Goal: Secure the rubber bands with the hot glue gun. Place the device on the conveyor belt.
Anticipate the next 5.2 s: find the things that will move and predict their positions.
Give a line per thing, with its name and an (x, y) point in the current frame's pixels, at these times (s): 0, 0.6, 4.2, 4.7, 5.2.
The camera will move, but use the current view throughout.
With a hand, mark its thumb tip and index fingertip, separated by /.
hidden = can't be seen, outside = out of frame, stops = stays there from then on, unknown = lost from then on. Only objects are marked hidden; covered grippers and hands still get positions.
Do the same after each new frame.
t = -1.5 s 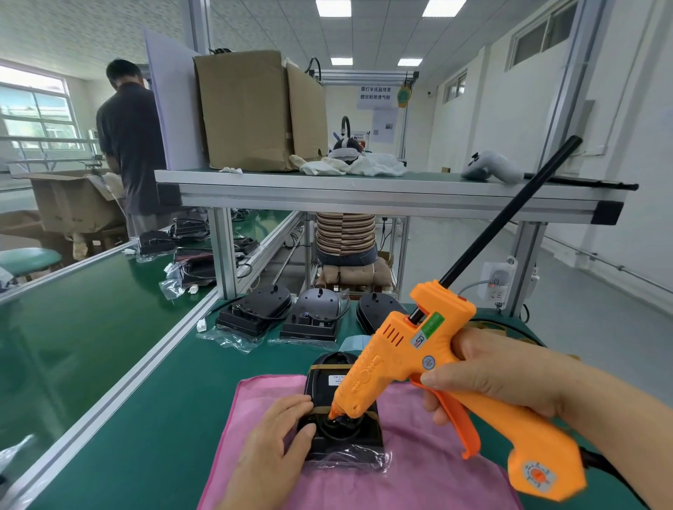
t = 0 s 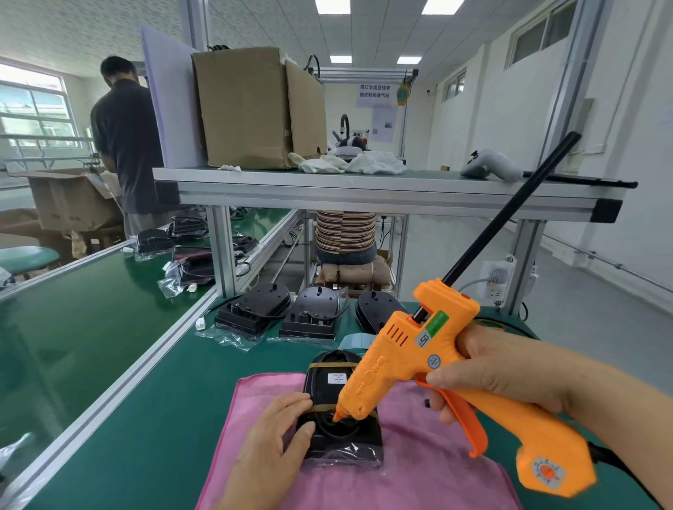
orange hot glue gun: (433, 349) (432, 350) hidden hidden (510, 433)

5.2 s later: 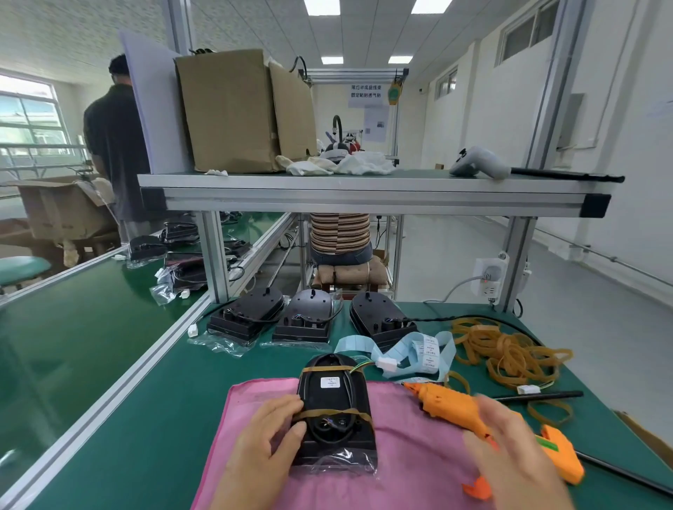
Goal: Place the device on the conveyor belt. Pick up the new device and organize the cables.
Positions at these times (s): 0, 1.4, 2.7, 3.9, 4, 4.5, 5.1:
black device with rubber bands: (334, 412) (87, 368) (3, 406) (30, 411) (20, 415) (13, 424) (13, 424)
black device with loose cable: (247, 315) (247, 315) (247, 315) (247, 315) (247, 315) (247, 315) (220, 327)
left hand: (300, 425)/(309, 403) (70, 384)/(67, 355) (7, 396)/outside (150, 355)/(143, 362) (128, 368)/(134, 373) (227, 324)/(208, 312) (196, 327)/(201, 339)
right hand: (459, 435)/(462, 397) (100, 328)/(125, 337) (59, 368)/(60, 382) (245, 327)/(259, 309) (246, 327)/(259, 310) (243, 330)/(261, 309) (239, 330)/(237, 307)

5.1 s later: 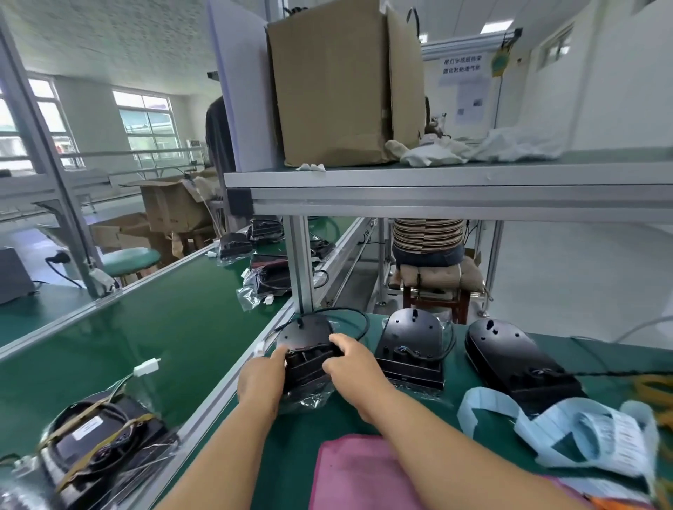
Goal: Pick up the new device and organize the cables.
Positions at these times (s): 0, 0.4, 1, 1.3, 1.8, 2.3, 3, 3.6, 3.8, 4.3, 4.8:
black device with loose cable: (307, 353) (347, 407) outside outside outside outside outside outside outside outside outside
left hand: (280, 351)/(286, 366) (327, 418)/(327, 429) outside outside outside outside outside (375, 406)/(398, 413) (407, 460)/(434, 486) outside outside
right hand: (331, 365)/(327, 331) (377, 401)/(373, 415) outside/(556, 469) outside (556, 504)/(546, 500) (512, 498)/outside (500, 462)/(494, 472) (504, 472)/(490, 473) (512, 475)/(499, 472) (511, 470)/(499, 459) outside

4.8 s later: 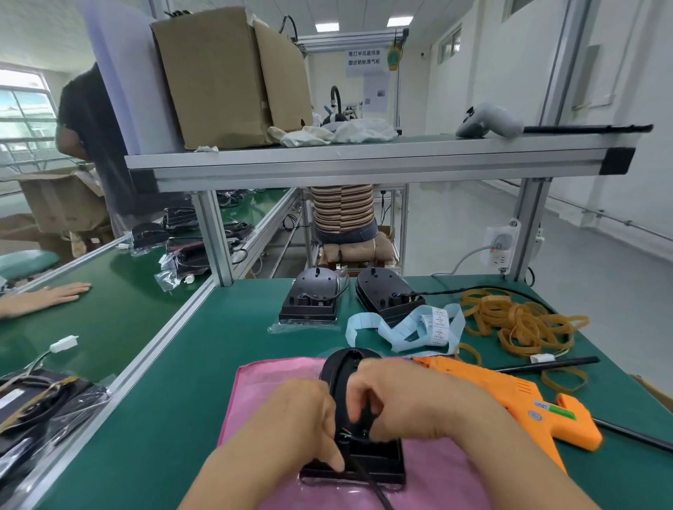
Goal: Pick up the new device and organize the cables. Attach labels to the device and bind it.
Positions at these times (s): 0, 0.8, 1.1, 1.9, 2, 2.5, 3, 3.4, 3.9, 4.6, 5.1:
black device with loose cable: (353, 421) (356, 419) (362, 420) (363, 423) (364, 423) (364, 425) (361, 425) (364, 426) stops
left hand: (336, 458)/(326, 432) (360, 436)/(322, 434) (381, 423)/(354, 415) (385, 434)/(399, 403) (386, 429)/(404, 402) (380, 414)/(379, 421) (388, 446)/(381, 424) (392, 461)/(380, 415) (358, 366)/(371, 344) (363, 366)/(368, 334) (361, 368)/(369, 337)
right hand: (376, 425)/(351, 415) (412, 412)/(392, 420) (417, 411)/(393, 424) (401, 424)/(398, 421) (407, 426)/(402, 420) (386, 414)/(380, 413) (386, 418)/(377, 417) (380, 429)/(371, 391) (379, 379)/(376, 391) (417, 334)/(408, 337) (447, 314)/(452, 322)

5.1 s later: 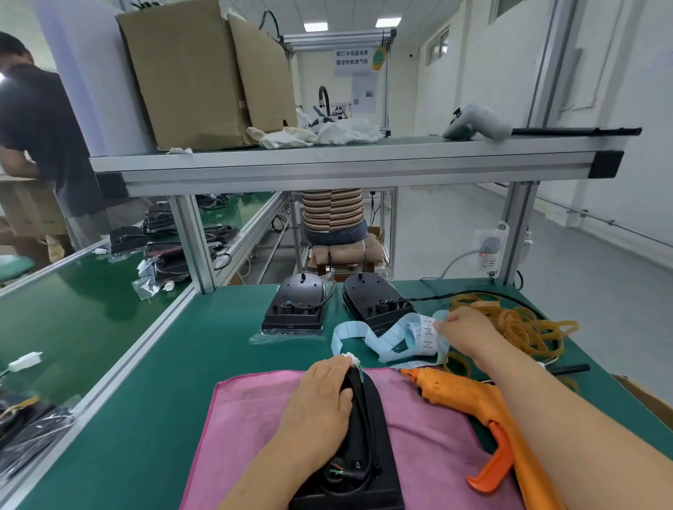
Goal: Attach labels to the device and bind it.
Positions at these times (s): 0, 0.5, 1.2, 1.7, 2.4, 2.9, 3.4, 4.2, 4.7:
light blue label strip: (400, 339) (402, 338) (415, 327) (420, 329) (417, 330) (415, 332) (403, 337) stops
small white label: hidden hidden hidden hidden (405, 347) (382, 348) (356, 350) (341, 396) (344, 404)
left hand: (346, 382)/(355, 349) (348, 381)/(355, 349) (377, 329)/(385, 325) (399, 343)/(399, 335) (409, 350)/(407, 337) (396, 353)/(398, 354) (352, 339)/(353, 338) (332, 391)/(330, 409) (325, 396)/(326, 414)
right hand: (436, 322)/(440, 330) (436, 360)/(422, 364) (408, 335)/(410, 331) (405, 342)/(405, 336) (412, 354)/(401, 350) (424, 342)/(414, 345) (353, 341)/(353, 350) (365, 383)/(353, 372) (347, 389)/(355, 372)

